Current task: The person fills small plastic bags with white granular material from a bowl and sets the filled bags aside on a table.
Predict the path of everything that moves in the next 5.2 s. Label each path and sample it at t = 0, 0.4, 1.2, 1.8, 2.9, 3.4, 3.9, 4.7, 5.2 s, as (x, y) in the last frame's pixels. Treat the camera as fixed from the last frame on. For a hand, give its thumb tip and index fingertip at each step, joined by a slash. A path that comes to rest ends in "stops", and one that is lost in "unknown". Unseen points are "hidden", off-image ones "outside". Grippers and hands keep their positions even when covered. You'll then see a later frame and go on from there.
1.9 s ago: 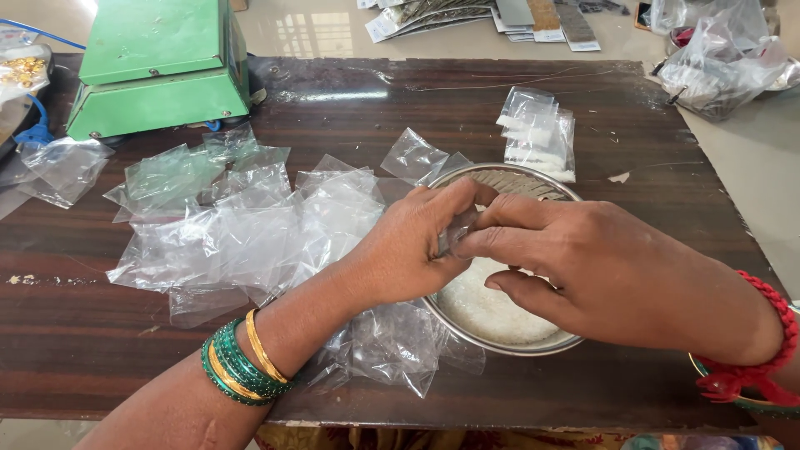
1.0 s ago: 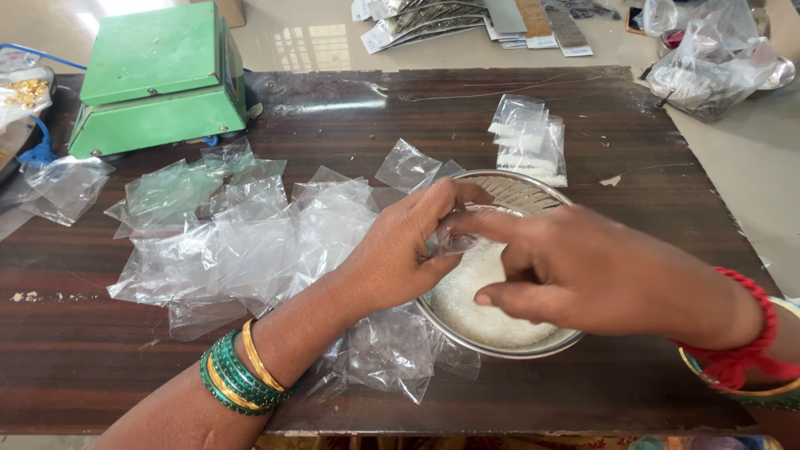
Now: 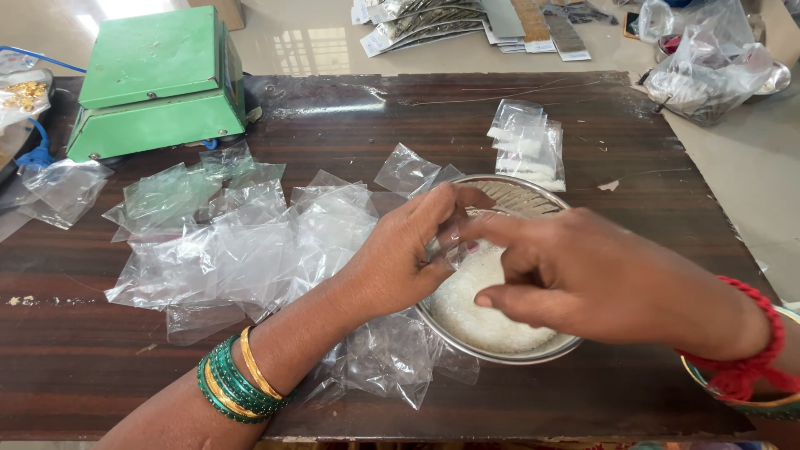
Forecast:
small clear plastic bag: (450, 244) (447, 239) (444, 223) (468, 239) (478, 243) (448, 193) (454, 205) (454, 211) (467, 203)
left hand: (452, 256)/(477, 201) (455, 250)/(474, 199) (481, 254)/(482, 190) (497, 282)/(498, 215) (482, 280)/(506, 219) (455, 230)/(467, 191) (456, 236)/(465, 206) (456, 243)/(473, 203) (452, 207)/(463, 210)
right hand: (482, 303)/(447, 238) (493, 297)/(482, 271) (515, 327)/(494, 316) (539, 224)/(518, 202) (518, 245)/(506, 232) (554, 243)/(537, 226) (553, 232)/(529, 226) (564, 221)/(528, 193) (490, 212)/(503, 223)

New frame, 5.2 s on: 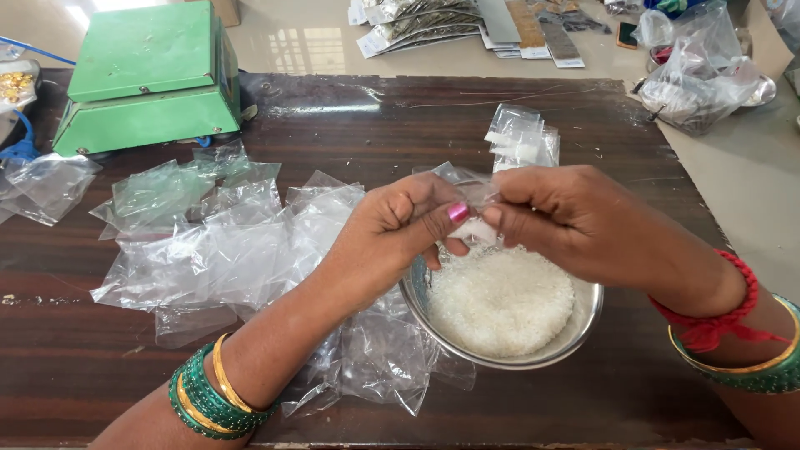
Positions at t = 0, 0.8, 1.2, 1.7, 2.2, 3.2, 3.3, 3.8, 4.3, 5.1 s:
small clear plastic bag: (472, 210) (555, 180) (531, 173) stops
small clear plastic bag: (440, 171) (440, 171) (440, 171) (421, 114) (461, 181) (475, 228) (457, 237) (455, 245) (449, 237) (467, 249)
left hand: (458, 213)/(468, 217) (426, 189)/(416, 143) (384, 159)/(376, 121) (402, 160)/(376, 131) (433, 199)/(437, 203) (462, 256)/(442, 246) (488, 293)/(472, 177) (473, 272)/(479, 229) (478, 264)/(482, 204) (495, 293)/(493, 218)
right hand: (495, 219)/(507, 231) (557, 173)/(554, 171) (477, 160)/(456, 143) (438, 128)/(444, 119) (499, 176)/(502, 104) (497, 264)/(475, 250) (504, 272)/(446, 248) (516, 293)/(475, 271) (514, 343)/(493, 316) (529, 238)/(510, 211)

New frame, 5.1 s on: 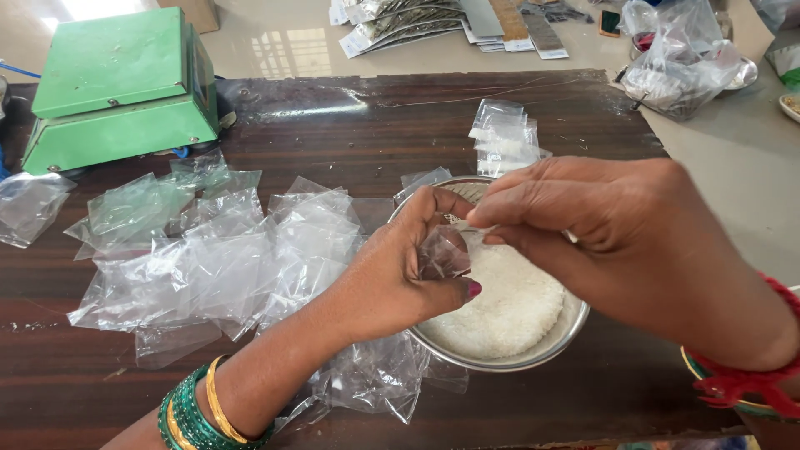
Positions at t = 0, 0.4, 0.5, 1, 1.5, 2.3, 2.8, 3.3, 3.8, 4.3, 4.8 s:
small clear plastic bag: (444, 251) (440, 256) (440, 256) (438, 253) (409, 227) (437, 209) (442, 210) (464, 230) (525, 133) (571, 119) (552, 121)
left hand: (476, 294)/(471, 217) (473, 296)/(469, 216) (472, 297)/(468, 214) (467, 291)/(466, 211) (384, 169)/(460, 145) (437, 221)/(428, 203) (441, 228)/(430, 211) (457, 250)/(443, 237) (401, 180)/(417, 199) (382, 179)/(375, 150) (363, 167)/(349, 134)
right hand: (503, 238)/(482, 212) (488, 250)/(462, 224) (488, 252)/(459, 226) (509, 235)/(478, 214) (468, 245)/(458, 215) (475, 210)/(479, 199) (478, 201)/(483, 188) (479, 189)/(471, 199) (534, 128)/(531, 123) (567, 113)/(562, 102) (435, 179)/(423, 160)

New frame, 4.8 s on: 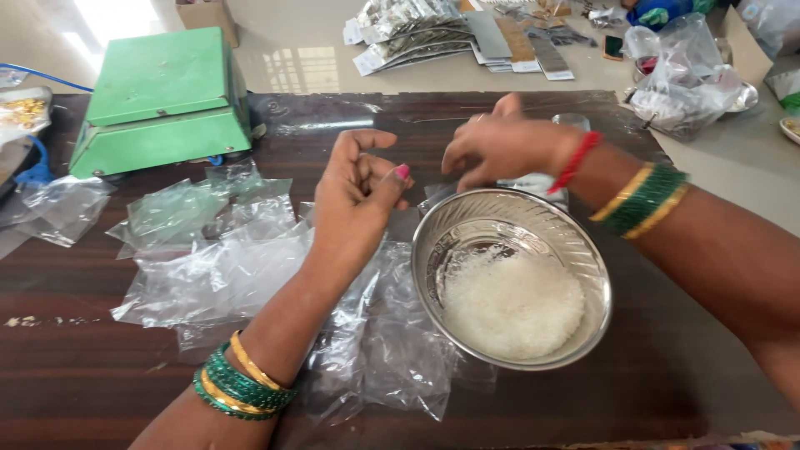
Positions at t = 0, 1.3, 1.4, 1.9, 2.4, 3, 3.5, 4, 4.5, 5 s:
small clear plastic bag: (440, 194) (474, 248) (476, 253) (475, 250) (463, 254) (459, 245) (456, 237) (480, 245) (470, 247) (469, 249)
left hand: (401, 173)/(388, 142) (465, 247)/(466, 244) (470, 248)/(467, 248) (505, 319)/(508, 190) (485, 274)/(499, 231) (482, 266)/(498, 221) (493, 272)/(499, 211) (508, 290)/(511, 223) (500, 290)/(506, 221) (486, 275)/(503, 212)
right hand: (460, 188)/(448, 169) (504, 293)/(506, 283) (497, 303)/(511, 283) (531, 287)/(469, 250) (578, 277)/(554, 267) (528, 322)/(510, 317) (524, 316)/(510, 315) (544, 228)/(532, 211) (548, 216)/(521, 202) (531, 281)/(520, 274)

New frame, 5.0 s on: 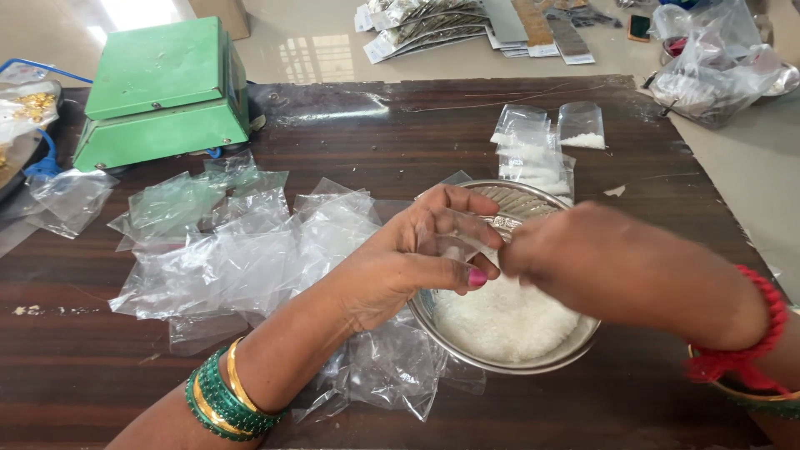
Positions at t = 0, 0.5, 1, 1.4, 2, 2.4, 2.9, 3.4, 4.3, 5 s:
small clear plastic bag: (455, 247) (466, 240) (427, 218) (446, 217) (454, 200) (453, 212) (619, 115) (583, 131) stops
small clear plastic bag: hidden hidden hidden hidden hidden hidden hidden (355, 219) (356, 152) (460, 206)
left hand: (469, 277)/(491, 209) (480, 282)/(491, 218) (423, 180)/(482, 164) (461, 224)/(475, 162) (443, 198)/(453, 204) (463, 232)/(454, 226) (367, 185)/(372, 179) (335, 198)/(357, 192) (310, 152)/(310, 148) (436, 209)/(418, 220)
right hand: (523, 282)/(512, 274) (505, 239)/(482, 214) (506, 189)/(508, 147) (487, 218)/(475, 224) (485, 213)/(465, 197) (475, 222)/(464, 208) (634, 119)/(632, 114) (666, 104)/(683, 50) (506, 206)/(483, 218) (491, 197)/(486, 205)

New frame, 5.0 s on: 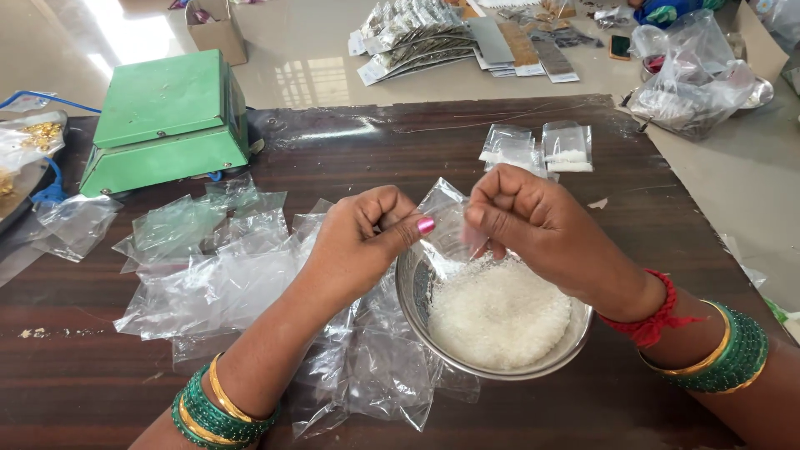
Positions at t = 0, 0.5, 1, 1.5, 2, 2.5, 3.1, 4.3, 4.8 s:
small clear plastic bag: (448, 222) (454, 227) (442, 290) (439, 279) (442, 261) (446, 265) (440, 254) (461, 280) (456, 275)
left hand: (426, 226)/(409, 237) (442, 236)/(443, 242) (458, 288)/(446, 284) (441, 258)/(423, 277) (476, 314)/(461, 209) (461, 290)/(461, 211) (457, 280)/(455, 240) (476, 321)/(477, 251) (474, 317)/(477, 243)
right hand: (476, 214)/(471, 221) (474, 219)/(474, 227) (454, 278)/(438, 262) (484, 308)/(492, 300) (494, 289)/(479, 274) (469, 301)/(474, 279) (506, 286)/(490, 277) (511, 260)/(491, 239) (528, 264)/(506, 250)

